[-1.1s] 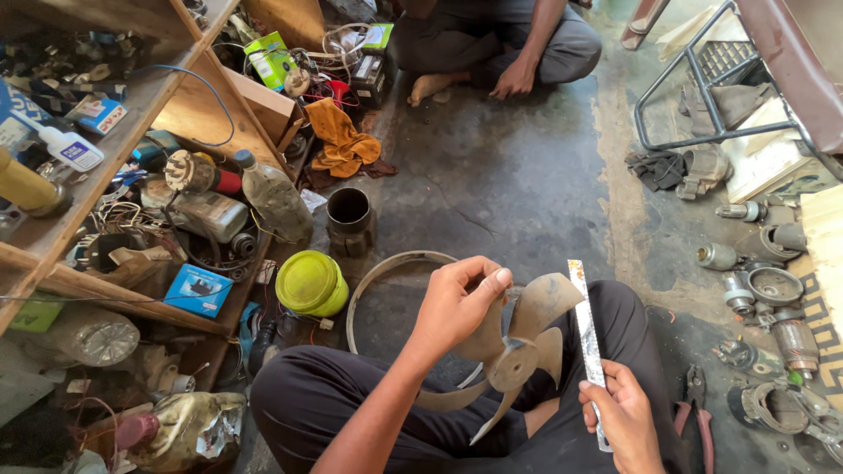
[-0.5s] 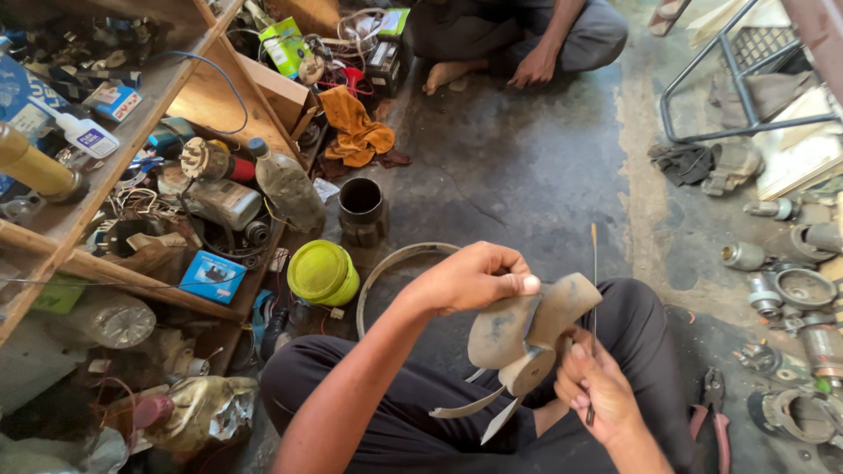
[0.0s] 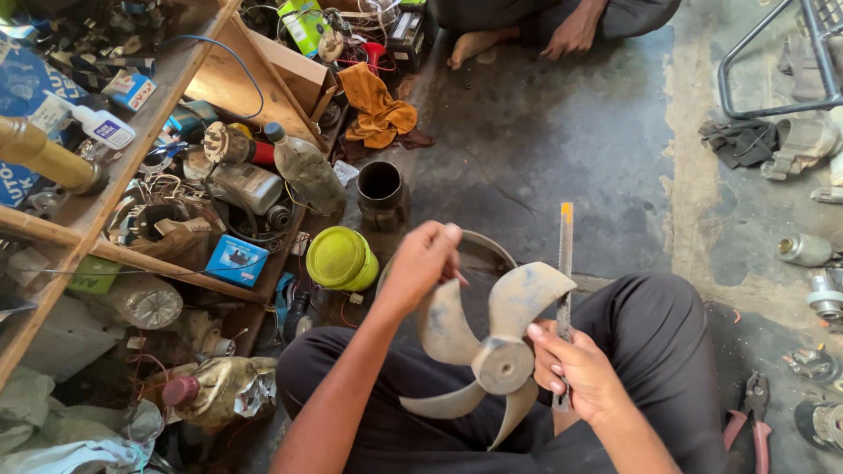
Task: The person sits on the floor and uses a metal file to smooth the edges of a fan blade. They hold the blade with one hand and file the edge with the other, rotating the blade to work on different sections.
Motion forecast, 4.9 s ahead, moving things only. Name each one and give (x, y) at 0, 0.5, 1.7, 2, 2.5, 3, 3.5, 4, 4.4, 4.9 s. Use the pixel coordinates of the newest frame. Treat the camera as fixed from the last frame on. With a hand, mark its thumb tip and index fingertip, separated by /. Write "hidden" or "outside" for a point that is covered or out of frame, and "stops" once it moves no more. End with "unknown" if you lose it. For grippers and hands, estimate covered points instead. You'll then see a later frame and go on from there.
beige five-bladed fan blade: (502, 362) (582, 356) (532, 306) (503, 312) (506, 300) (502, 312) (506, 315) (505, 314) (505, 315) (511, 319)
flat metal file with orange tip: (564, 305) (664, 321) (616, 294) (562, 296) (628, 321) (584, 352) (567, 365) (571, 362) (571, 367) (572, 358)
large beige ring: (449, 304) (457, 306) (563, 195) stops
left hand: (454, 228)/(456, 246) (398, 273)/(387, 270) (458, 251)/(469, 236) (473, 277)/(479, 250) (502, 294)/(496, 279) (554, 335)/(555, 318) (555, 350)/(556, 336) (556, 355)/(555, 339) stops
right hand: (538, 331)/(541, 342) (635, 344)/(639, 371) (587, 296)/(588, 336) (540, 311)/(534, 324) (629, 347)/(636, 323) (598, 396)/(604, 348) (583, 396)/(587, 352) (587, 399)/(595, 352) (588, 412)/(598, 366) (587, 397)/(596, 353)

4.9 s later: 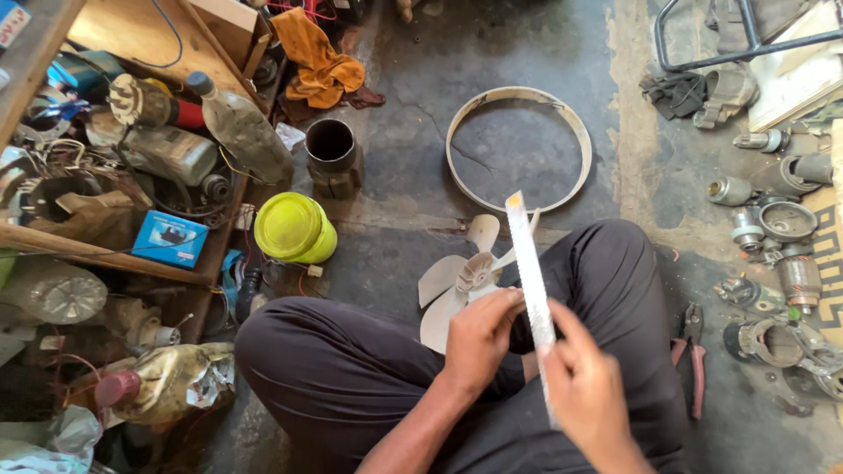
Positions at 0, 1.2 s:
beige five-bladed fan blade: (477, 276) (463, 250)
flat metal file with orange tip: (536, 308) (550, 286)

